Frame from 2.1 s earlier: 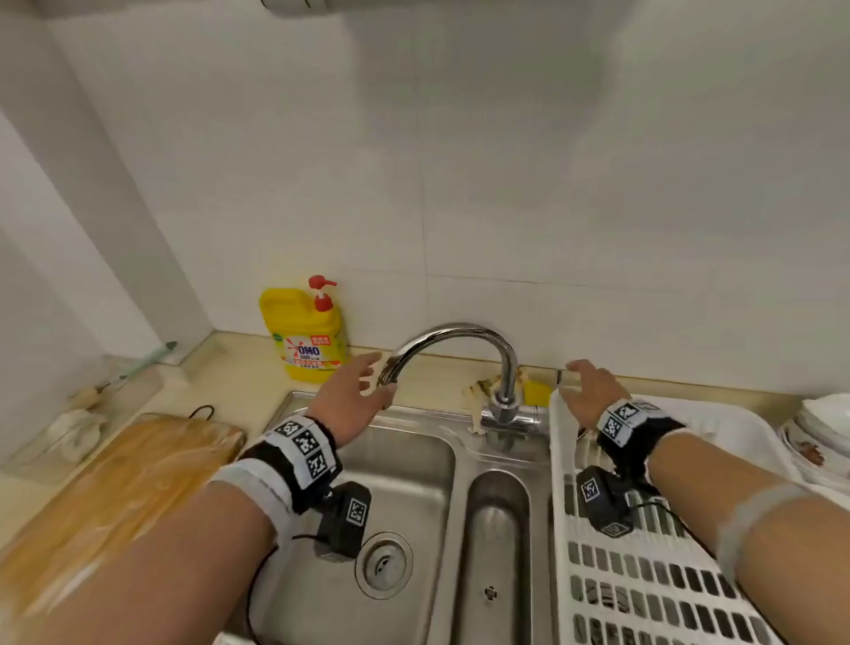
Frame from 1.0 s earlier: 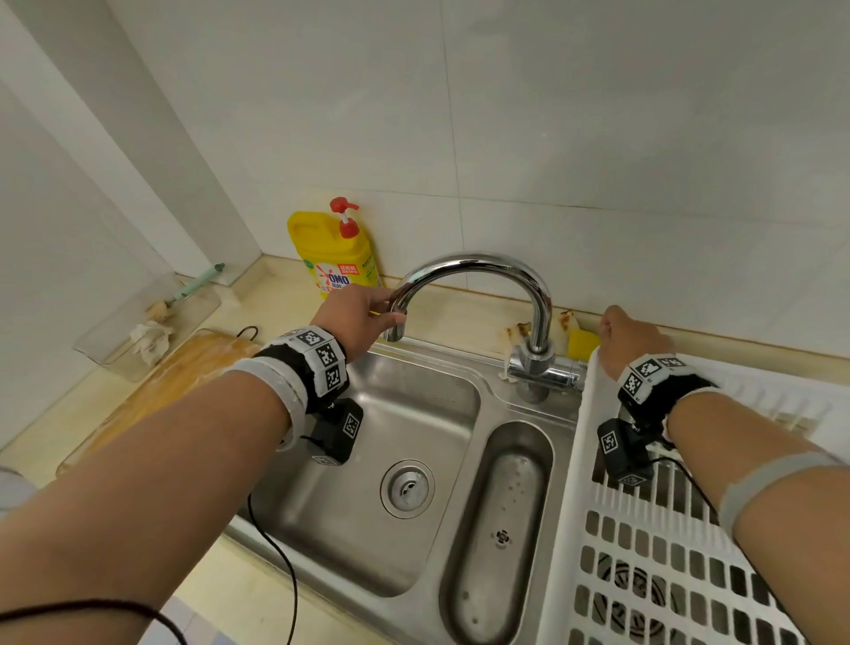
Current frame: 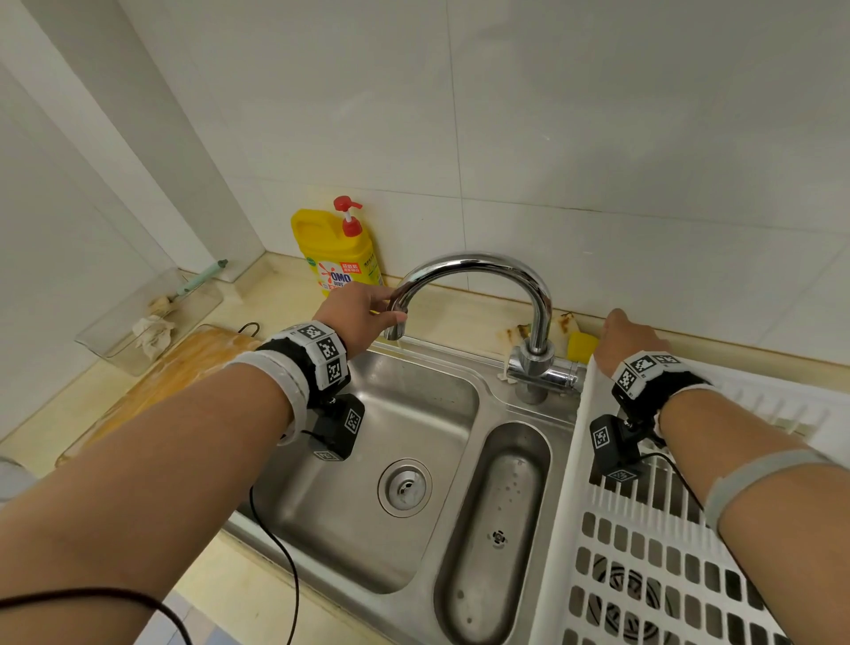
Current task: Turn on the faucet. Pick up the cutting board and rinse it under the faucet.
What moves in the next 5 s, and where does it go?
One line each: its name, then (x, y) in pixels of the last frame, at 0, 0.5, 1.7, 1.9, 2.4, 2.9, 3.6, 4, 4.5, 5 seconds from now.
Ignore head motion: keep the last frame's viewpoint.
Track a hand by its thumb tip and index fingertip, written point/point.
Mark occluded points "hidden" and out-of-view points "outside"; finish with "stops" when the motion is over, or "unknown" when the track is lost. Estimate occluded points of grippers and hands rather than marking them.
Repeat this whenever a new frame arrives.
wooden cutting board: (166, 388) (166, 388) (166, 388) (166, 388) (163, 419) (230, 443) (299, 454) (311, 423) (317, 413) (291, 403)
left hand: (401, 312)/(407, 301) (401, 314)/(408, 304) (124, 454)/(130, 422) (99, 451)/(100, 416) (96, 412)/(89, 410) (159, 439)/(157, 449) (246, 376)/(241, 383) (263, 339)/(265, 337) (271, 313)/(278, 317) (275, 333)/(280, 330)
right hand: (611, 343)/(612, 334) (611, 339)/(608, 336) (234, 446)/(226, 447) (210, 449)/(226, 437) (192, 454)/(209, 467) (305, 467)/(317, 470) (379, 450)/(376, 464) (393, 437)/(389, 446) (390, 444)/(393, 444) (379, 395)/(406, 382)

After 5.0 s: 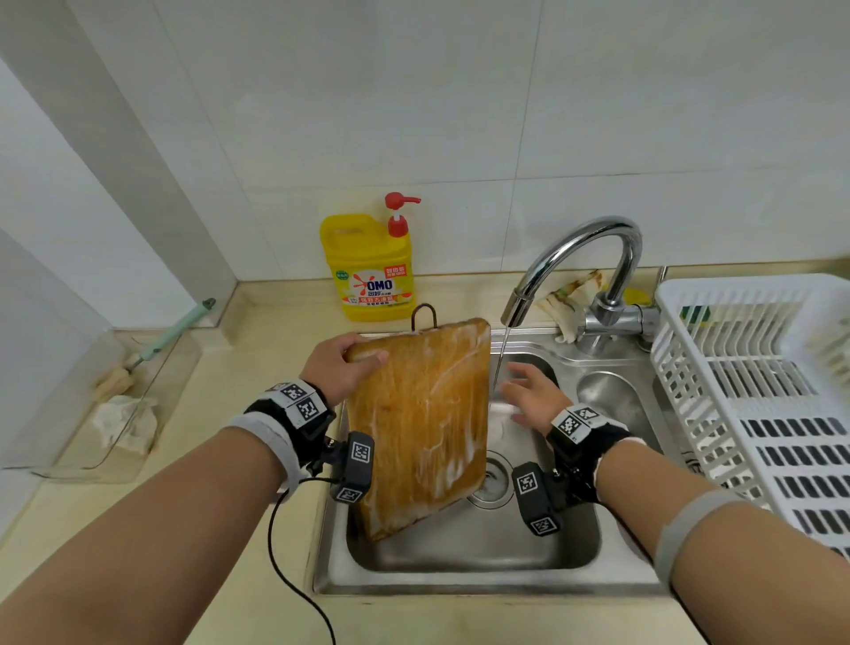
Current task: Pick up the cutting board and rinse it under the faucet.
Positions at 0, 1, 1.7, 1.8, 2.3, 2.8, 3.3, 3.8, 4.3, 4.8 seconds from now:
wooden cutting board: (421, 423) (455, 401) (449, 400) (448, 399) (428, 405) (445, 399) (480, 382) (486, 386) (485, 414) (503, 407)
left hand: (390, 351)/(382, 348) (414, 358)/(409, 356) (407, 357)/(403, 355) (406, 360)/(401, 357) (380, 365)/(377, 362) (405, 351)/(404, 346) (438, 340)/(437, 330) (442, 338)/(443, 329) (456, 347)/(459, 339) (482, 338)/(492, 322)
right hand: (500, 383)/(507, 365) (519, 342)/(513, 334) (513, 345)/(516, 337) (504, 338)/(512, 332) (502, 340)/(498, 343) (504, 346)/(504, 342) (538, 345)/(538, 338) (531, 356)/(531, 341) (540, 368)/(540, 358) (545, 368)/(548, 362)

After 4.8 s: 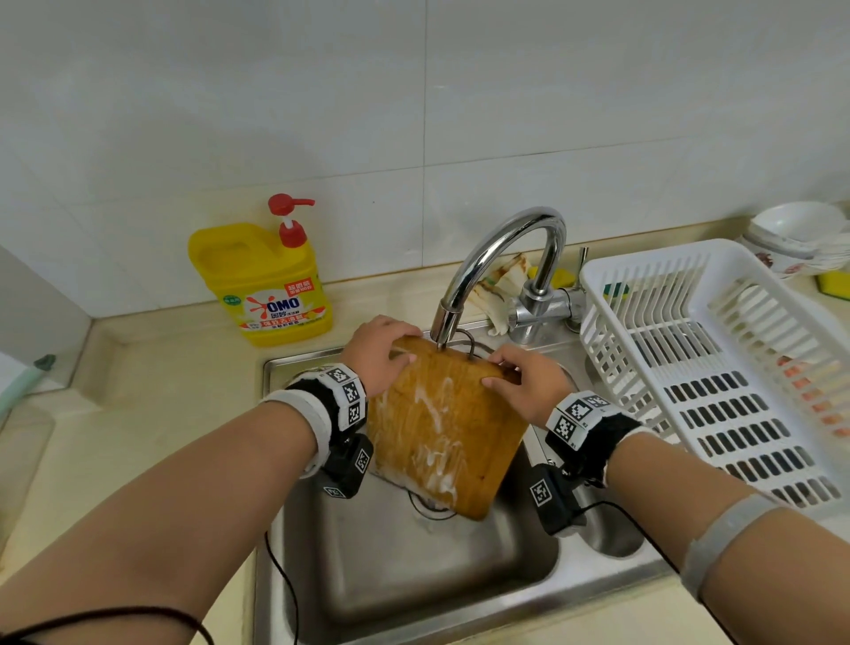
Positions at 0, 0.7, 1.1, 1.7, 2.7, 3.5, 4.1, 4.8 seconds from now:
wooden cutting board: (445, 424) (449, 426) (452, 426) (460, 442) (461, 444) (450, 443) (444, 432) (426, 405)
left hand: (412, 352)/(421, 331) (419, 372)/(431, 327) (416, 387)/(385, 315) (458, 403)/(440, 354) (456, 377)/(437, 340) (434, 426)/(407, 398) (430, 445)/(417, 403) (415, 468)/(428, 416)
right hand: (484, 378)/(486, 369) (487, 379)/(493, 371) (480, 387)/(485, 374) (501, 413)/(511, 410) (483, 405)/(502, 397) (487, 410)/(491, 395) (480, 395)/(488, 380) (450, 367)/(456, 356)

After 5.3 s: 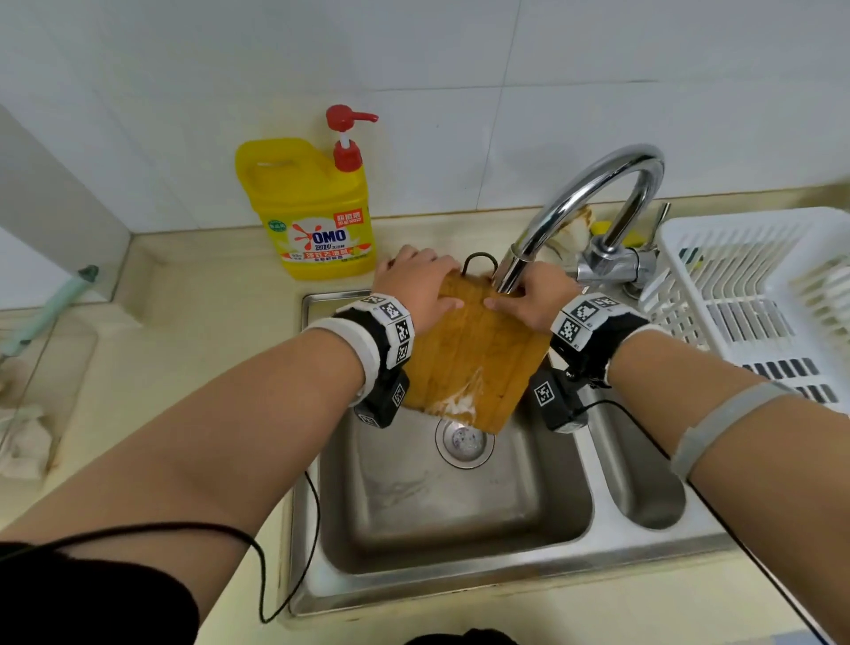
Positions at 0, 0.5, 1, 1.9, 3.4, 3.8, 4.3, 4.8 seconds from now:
wooden cutting board: (470, 351) (460, 354) (435, 343) (422, 374) (442, 363) (451, 357) (468, 361) (494, 379)
left hand: (462, 297)/(457, 261) (450, 297)/(437, 283) (394, 296)/(376, 290) (385, 329)/(369, 325) (413, 308)/(403, 294) (423, 304)/(415, 290) (448, 311)/(439, 291) (464, 312)/(436, 267)
right hand: (480, 298)/(494, 289) (500, 305)/(526, 293) (505, 357)/(516, 343) (485, 326)/(464, 321) (498, 339)/(479, 334) (504, 353)/(493, 353) (519, 305)/(528, 300) (554, 336)/(562, 342)

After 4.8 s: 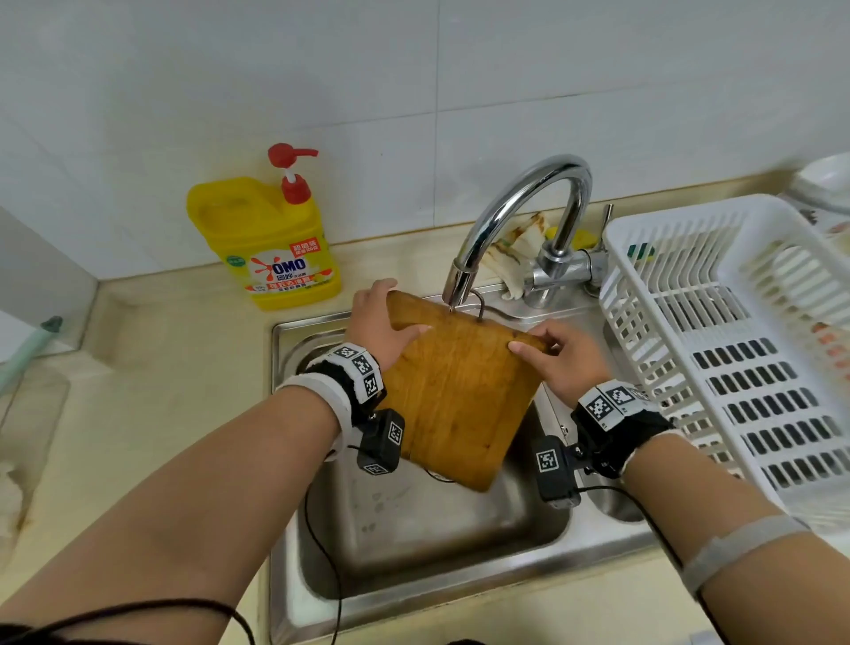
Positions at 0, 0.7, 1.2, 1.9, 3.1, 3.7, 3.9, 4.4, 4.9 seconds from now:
wooden cutting board: (460, 388) (460, 401) (452, 397) (470, 403) (461, 388) (434, 372) (426, 369) (393, 380) (328, 389)
left hand: (425, 326)/(396, 285) (465, 391)/(447, 321) (454, 420)/(423, 346) (425, 351)/(422, 294) (415, 332)/(411, 299) (393, 327)/(379, 312) (411, 323)/(400, 297) (374, 336)/(358, 334) (237, 369)/(238, 364)
right hand: (511, 341)/(521, 346) (527, 366)/(538, 374) (516, 356)/(526, 363) (529, 368)/(537, 372) (520, 341)/(526, 339) (479, 306)/(480, 295) (457, 299)/(456, 288) (441, 327)/(461, 306) (442, 389)/(457, 394)

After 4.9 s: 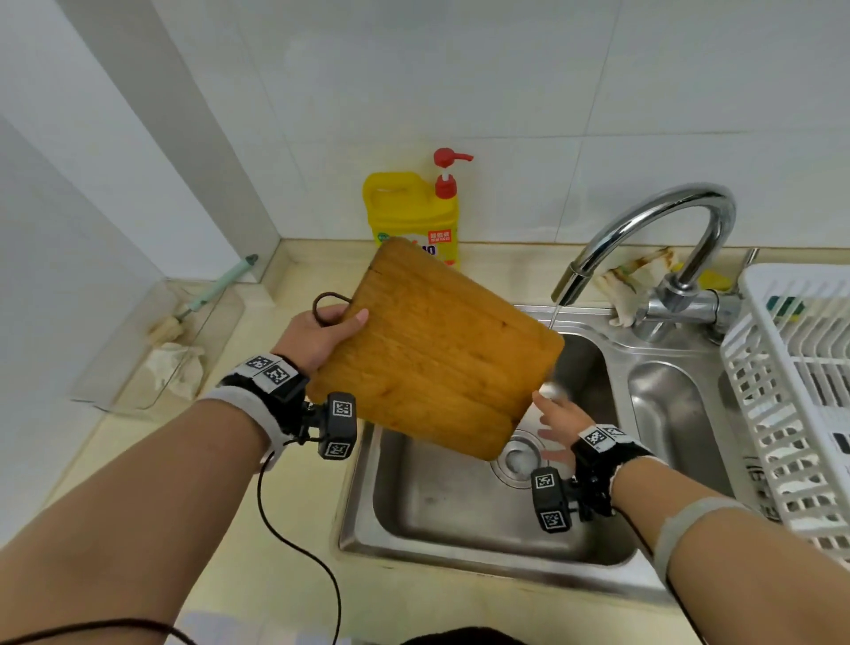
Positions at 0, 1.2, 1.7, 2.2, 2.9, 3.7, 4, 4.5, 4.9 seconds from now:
wooden cutting board: (436, 350) (563, 367) (575, 383) (572, 388) (546, 383) (468, 355) (460, 357) (472, 390) (499, 406)
left hand: (376, 311)/(372, 313) (468, 366)/(450, 357) (472, 384)/(470, 384) (466, 385)/(463, 385) (449, 370)/(442, 377) (375, 337)/(369, 341) (369, 332)/(362, 336) (382, 356)/(369, 362) (402, 377)/(391, 384)
right hand: (528, 389)/(541, 402) (683, 361)/(674, 373) (695, 347)/(698, 346) (699, 344)/(688, 354) (657, 352)/(654, 361) (569, 341)/(566, 340) (565, 345)/(565, 347) (577, 375)/(574, 391) (610, 374)/(599, 393)

